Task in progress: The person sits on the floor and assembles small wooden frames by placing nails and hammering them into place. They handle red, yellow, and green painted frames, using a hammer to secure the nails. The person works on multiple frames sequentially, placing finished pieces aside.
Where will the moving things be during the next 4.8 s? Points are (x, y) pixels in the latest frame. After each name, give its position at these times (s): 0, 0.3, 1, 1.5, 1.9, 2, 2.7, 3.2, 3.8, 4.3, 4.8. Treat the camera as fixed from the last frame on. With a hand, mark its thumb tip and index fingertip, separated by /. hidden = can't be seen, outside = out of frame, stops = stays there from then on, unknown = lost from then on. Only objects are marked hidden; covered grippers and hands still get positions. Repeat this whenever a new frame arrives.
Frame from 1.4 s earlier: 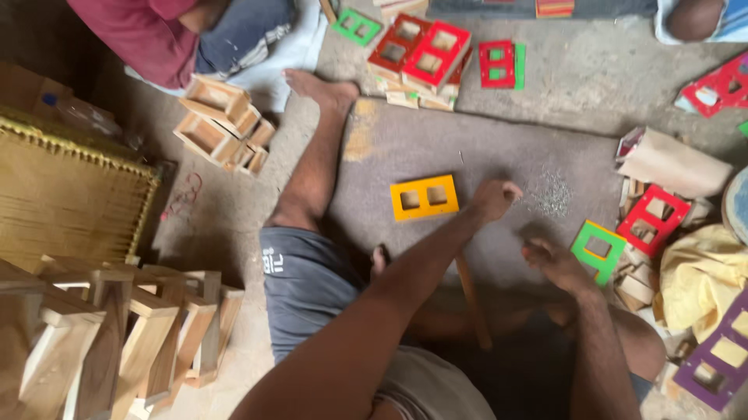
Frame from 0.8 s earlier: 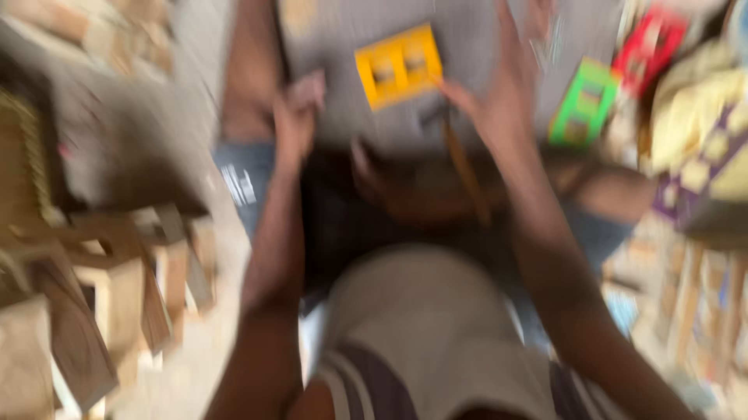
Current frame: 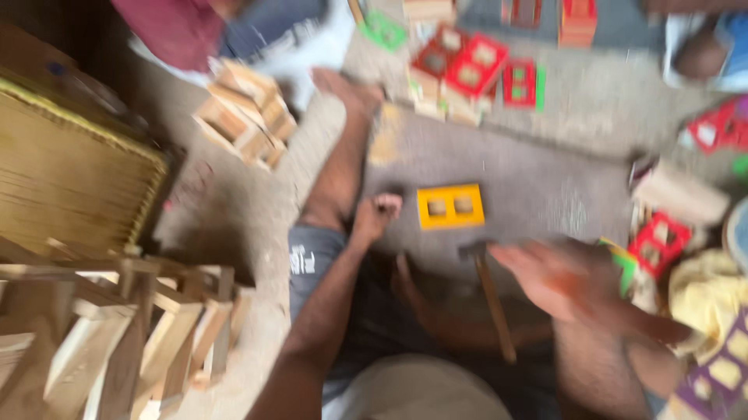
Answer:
yellow two-window wooden frame: (450, 207) (450, 207) (450, 207) (450, 207) (457, 206) (449, 208) hidden hidden (455, 181) (444, 211) (459, 212)
wooden-handled hammer: (491, 299) (494, 283) (489, 278) (488, 276) (486, 269) (490, 265) (477, 238) (546, 312) (476, 272) (483, 309) (483, 309)
left hand: (394, 210)/(400, 210) (393, 197)/(394, 193) (400, 198)/(403, 193) (404, 203)/(410, 200) (437, 205)/(435, 200) (437, 207)/(430, 203) (428, 210)/(420, 211) unknown
right hand: (560, 292)/(524, 256) (466, 259)/(469, 249) (460, 263)/(462, 251) (477, 265)/(476, 257) (480, 273)/(480, 270) (485, 278)/(484, 283) (478, 256)/(486, 246) (493, 278)/(496, 282) (475, 274)/(485, 268) (472, 226)/(478, 228) (508, 301)/(509, 295)

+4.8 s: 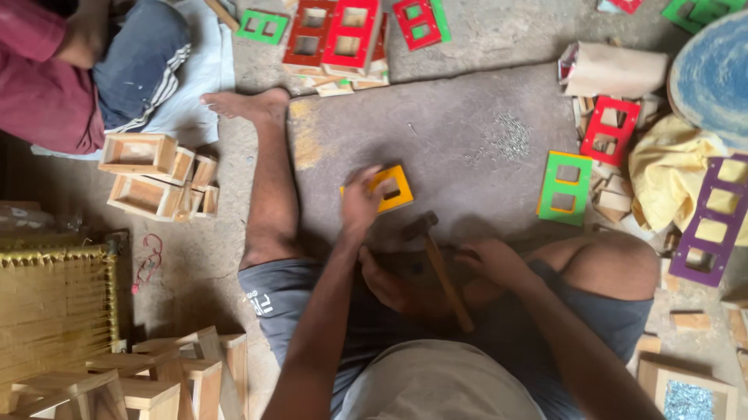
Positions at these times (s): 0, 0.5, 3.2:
yellow two-window wooden frame: (383, 190) (368, 187) (390, 189)
wooden-handled hammer: (442, 271) (442, 271) (462, 209)
left hand: (390, 181)/(379, 167) (474, 147)/(472, 143) (399, 195)/(391, 182)
right hand: (458, 256)/(460, 249) (431, 247)/(429, 231) (456, 228)/(467, 215)

